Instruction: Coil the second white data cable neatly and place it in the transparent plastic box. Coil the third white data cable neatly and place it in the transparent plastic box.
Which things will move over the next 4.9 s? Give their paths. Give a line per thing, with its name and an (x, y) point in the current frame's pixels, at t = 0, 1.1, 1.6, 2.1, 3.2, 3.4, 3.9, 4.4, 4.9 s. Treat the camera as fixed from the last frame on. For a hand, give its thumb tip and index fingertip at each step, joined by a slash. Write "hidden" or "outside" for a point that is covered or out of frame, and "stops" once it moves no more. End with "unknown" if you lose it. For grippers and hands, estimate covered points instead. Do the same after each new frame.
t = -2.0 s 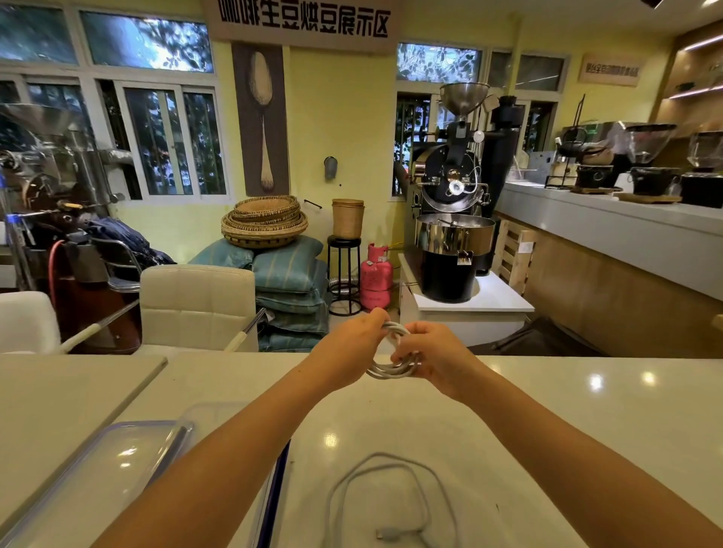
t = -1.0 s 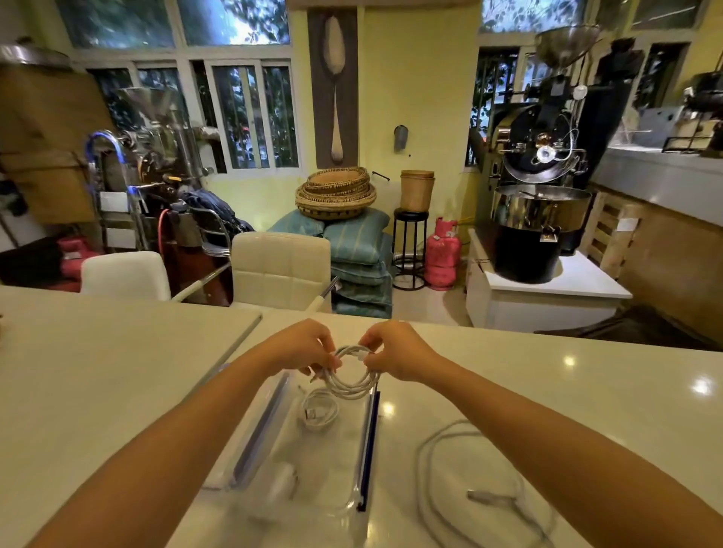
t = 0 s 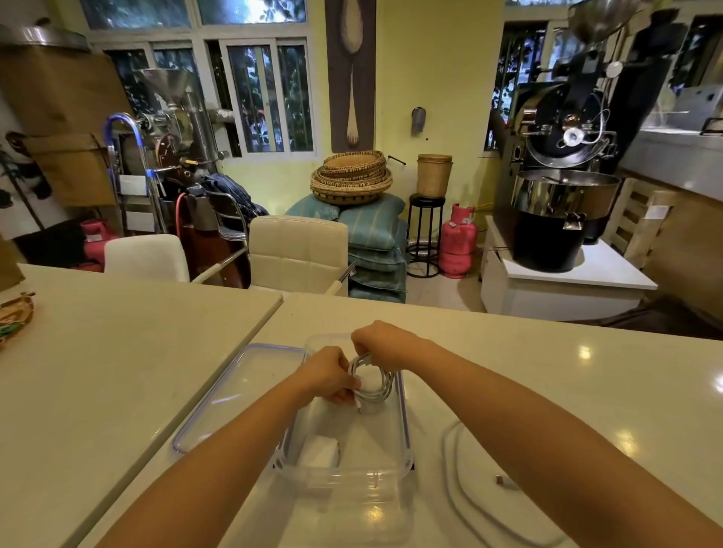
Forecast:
white data cable: (371, 380) (379, 378) (427, 384) stops
grey-white data cable: (491, 488) (491, 488) (491, 488) (515, 496) (589, 422) (676, 414) (681, 367) (585, 384) (542, 327)
left hand: (357, 382)/(349, 373) (352, 364)/(350, 361) (478, 393)/(470, 381) (528, 470)/(522, 467) (539, 242)/(569, 229) (529, 258)/(561, 248) (607, 248)/(666, 284) (606, 218)/(634, 242) (526, 228)/(534, 249)
right hand: (367, 353)/(362, 349) (411, 326)/(387, 319) (517, 425)/(500, 407) (550, 455)/(535, 446) (551, 333)/(524, 344) (593, 302)/(580, 311) (629, 207)/(654, 206) (544, 272)/(552, 292) (532, 304)/(514, 307)

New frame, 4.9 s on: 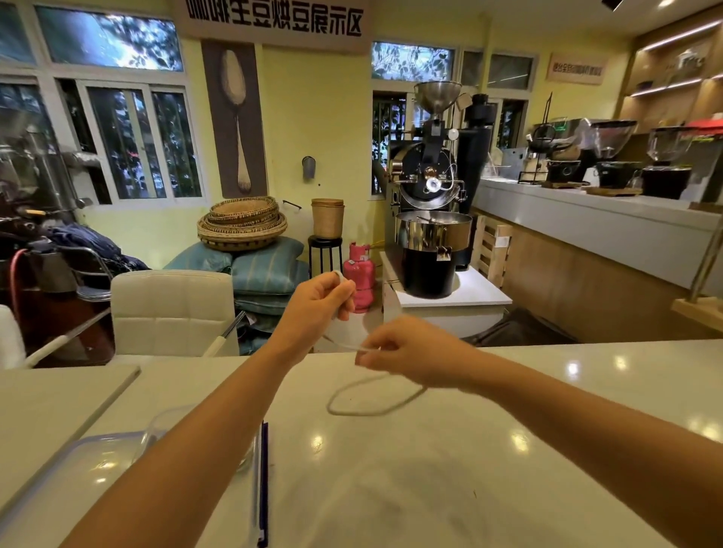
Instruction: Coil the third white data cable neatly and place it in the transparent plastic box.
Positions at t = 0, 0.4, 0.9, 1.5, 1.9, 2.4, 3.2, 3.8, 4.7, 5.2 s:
grey-white data cable: (364, 371) (402, 328) (398, 398) (452, 326) (382, 320) (372, 325) (368, 328) (395, 329) (345, 321) (368, 338)
left hand: (351, 279)/(356, 298) (370, 305)/(386, 332) (380, 275)/(402, 285) (358, 303)/(360, 324) (389, 313)/(399, 338) (375, 284)/(385, 310) (351, 287)/(359, 305) (398, 315)/(410, 353) (339, 262)/(352, 277) (373, 315)/(387, 345)
right hand: (351, 352)/(343, 355) (387, 273)/(394, 277) (346, 353)/(349, 355) (372, 336)/(352, 321) (393, 269)/(387, 274) (373, 301)/(368, 293) (348, 362)/(345, 373) (410, 254)/(411, 264) (331, 366)/(323, 369) (376, 287)/(380, 298)

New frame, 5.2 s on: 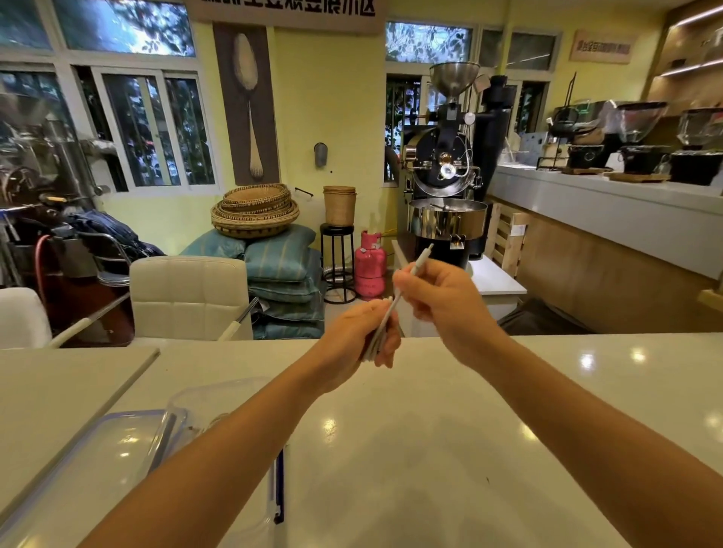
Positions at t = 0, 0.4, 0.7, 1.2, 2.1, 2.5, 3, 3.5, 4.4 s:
grey-white data cable: (384, 322) (386, 331) (382, 331) (386, 334) (389, 340) (385, 338) (376, 339) (354, 345) (227, 406)
left hand: (389, 300)/(403, 330) (401, 310)/(410, 331) (394, 309)/(405, 328) (385, 302)/(396, 328) (387, 301)/(399, 329) (378, 299)/(386, 328) (372, 302)/(377, 329) (354, 312)/(362, 337) (242, 379)/(230, 384)
right hand: (393, 271)/(397, 282) (405, 273)/(389, 291) (403, 281)/(394, 299) (398, 291)/(381, 302) (399, 302)/(382, 320) (392, 303)/(373, 326) (376, 328)/(373, 338) (358, 349)/(358, 349) (246, 380)/(255, 378)

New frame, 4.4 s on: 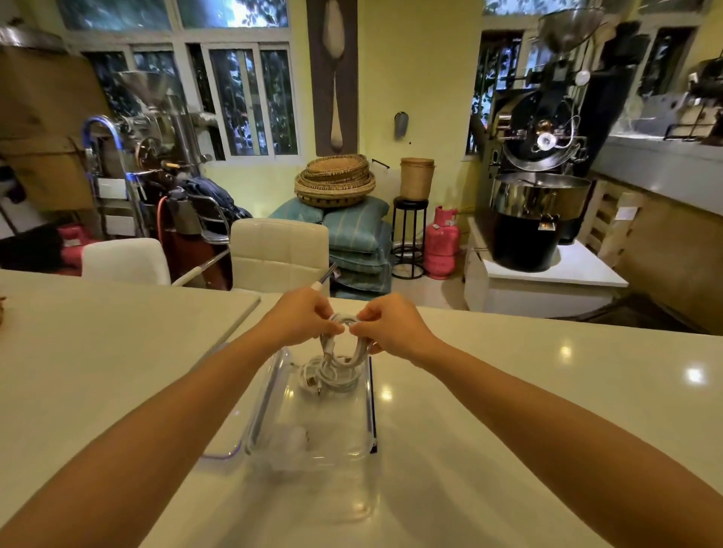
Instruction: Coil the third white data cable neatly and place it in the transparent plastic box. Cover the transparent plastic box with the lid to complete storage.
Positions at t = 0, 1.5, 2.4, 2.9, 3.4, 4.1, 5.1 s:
grey-white data cable: (345, 341) (338, 424) stops
clear plastic lid with blue rim: (234, 412) (234, 412) (234, 412) (216, 401) (212, 371) (313, 371) (322, 379)
left hand: (346, 325)/(335, 327) (337, 412)/(329, 394) (207, 341)/(204, 338) (178, 398)/(185, 391) (166, 375)/(170, 384) (261, 373)/(259, 388) (272, 374)/(278, 392)
right hand: (350, 326)/(356, 326) (336, 428)/(335, 391) (205, 349)/(224, 333) (214, 401)/(258, 373) (205, 364)/(242, 344) (324, 362)/(343, 334) (337, 395)/(352, 357)

